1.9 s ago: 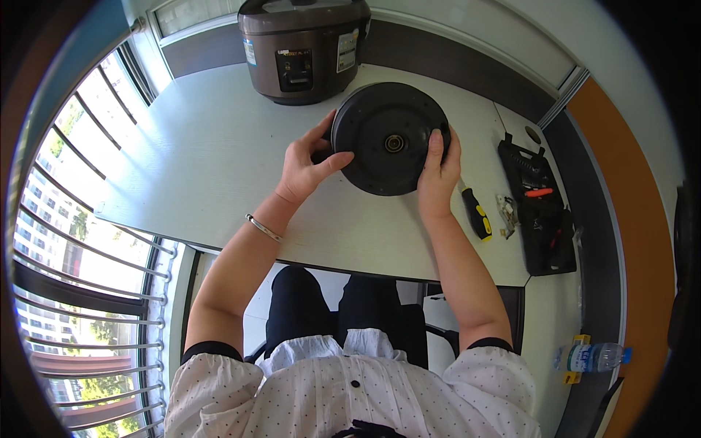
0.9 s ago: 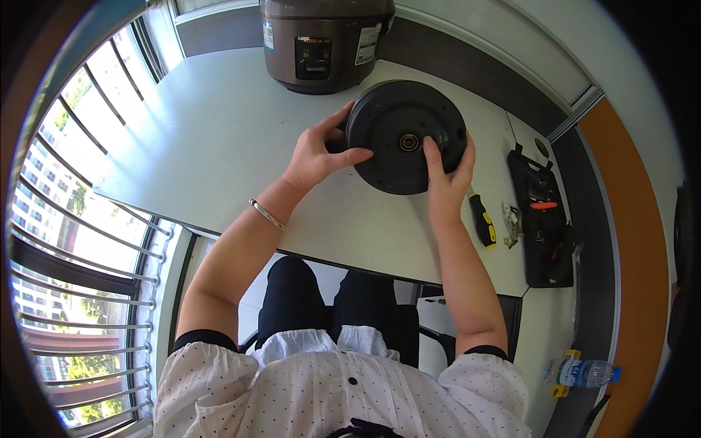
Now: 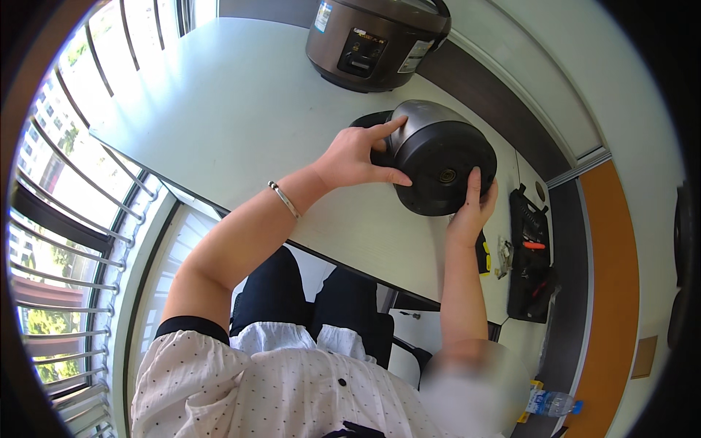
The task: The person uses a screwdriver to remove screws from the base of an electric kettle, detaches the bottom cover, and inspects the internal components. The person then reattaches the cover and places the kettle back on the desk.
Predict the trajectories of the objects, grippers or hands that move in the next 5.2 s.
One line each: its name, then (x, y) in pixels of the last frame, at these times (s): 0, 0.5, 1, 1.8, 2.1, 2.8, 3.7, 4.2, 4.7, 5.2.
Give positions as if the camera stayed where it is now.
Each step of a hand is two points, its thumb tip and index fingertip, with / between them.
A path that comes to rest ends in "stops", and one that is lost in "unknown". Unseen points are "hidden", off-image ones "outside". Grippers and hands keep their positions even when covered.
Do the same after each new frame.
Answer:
round black kettle bottom cover: (445, 169) (445, 172) (436, 178) (420, 183) (425, 196) (404, 248) (421, 182) (426, 189) stops
left hand: (406, 182)/(400, 119) (408, 163)/(401, 120) (396, 180)/(399, 122) (381, 196)/(375, 130) (378, 196)/(382, 135) (351, 237)/(381, 212) (385, 189)/(371, 150) (409, 355)/(437, 347) (443, 415)/(474, 402) (261, 253)/(261, 251)
right hand: (477, 170)/(483, 164) (479, 171)/(482, 165) (458, 180)/(474, 157) (435, 195)/(470, 154) (426, 213)/(480, 169) (418, 276)/(436, 248) (445, 208)/(467, 193) (326, 305)/(329, 302) (311, 284)/(309, 282) (305, 284)/(304, 284)

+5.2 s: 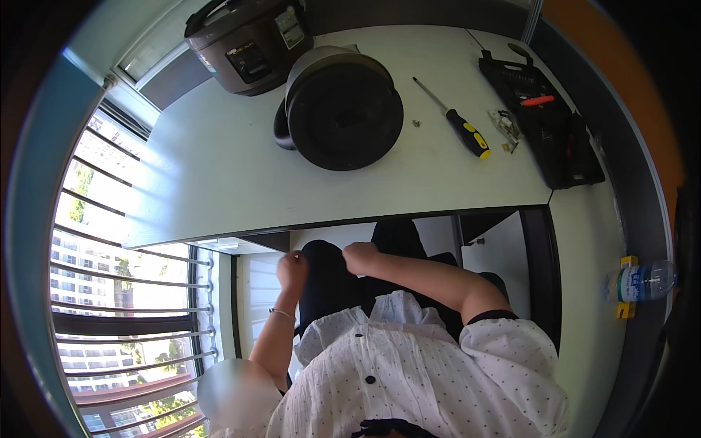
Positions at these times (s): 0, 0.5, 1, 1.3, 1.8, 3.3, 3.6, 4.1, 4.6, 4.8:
left hand: (300, 257)/(301, 255) (309, 243)/(307, 236) (323, 245)/(323, 237) (323, 246)/(323, 236) (326, 245)/(325, 236) (500, 289)/(496, 267) (516, 313)/(509, 303) (480, 295)/(485, 266) (337, 242)/(334, 240) (340, 243)/(338, 242)
right hand: (349, 264)/(350, 264) (250, 374)/(249, 367) (251, 363)/(251, 358) (251, 361)/(252, 353) (256, 369)/(255, 361) (366, 222)/(374, 222) (362, 234)/(369, 232) (357, 239)/(365, 238) (301, 291)/(313, 288) (257, 358)/(269, 351)

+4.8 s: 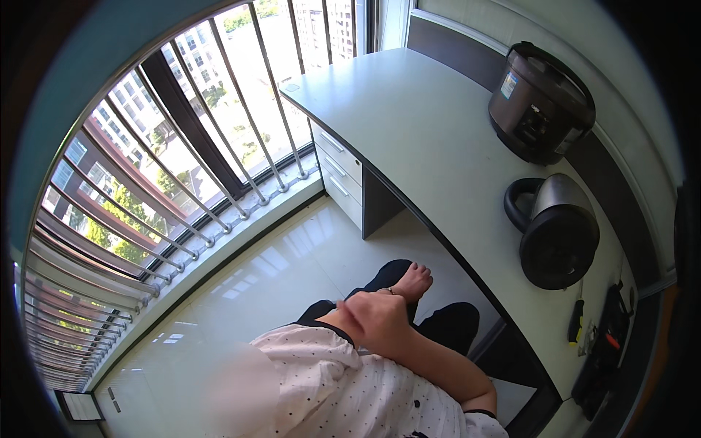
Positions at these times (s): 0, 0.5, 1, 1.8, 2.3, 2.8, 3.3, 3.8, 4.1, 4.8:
left hand: (424, 284)/(424, 283) (427, 288)/(426, 287) (425, 289)/(425, 287) (425, 291)/(425, 289) (427, 308)/(430, 300) (471, 288)/(501, 238) (363, 352)/(419, 171) (323, 328)/(391, 216) (308, 268)/(411, 129) (530, 238)/(519, 215)
right hand: (339, 312)/(354, 316) (330, 320)/(342, 320) (342, 304)/(355, 307) (338, 312)/(353, 312) (426, 283)/(438, 296) (570, 326)/(603, 297) unknown

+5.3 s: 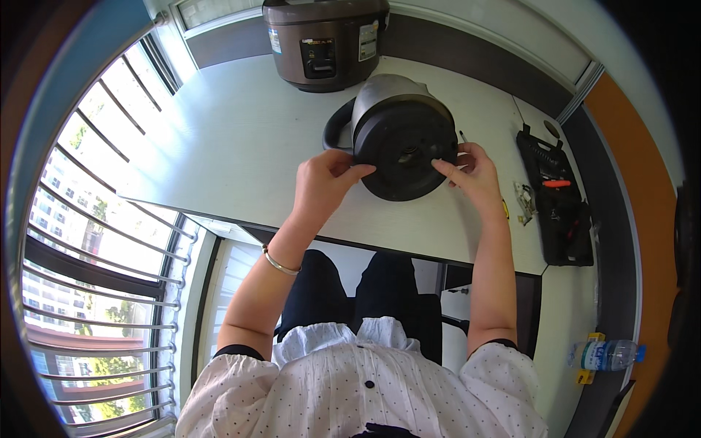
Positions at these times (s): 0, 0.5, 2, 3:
round black kettle bottom cover: (406, 151) (411, 138) (425, 150) (421, 144)
left hand: (368, 170)/(352, 166) (368, 159)/(357, 153) (384, 185)/(374, 158) (377, 179)/(347, 135)
right hand: (435, 162)/(452, 152) (436, 162)/(463, 136) (447, 161)/(473, 138) (448, 152)/(465, 137)

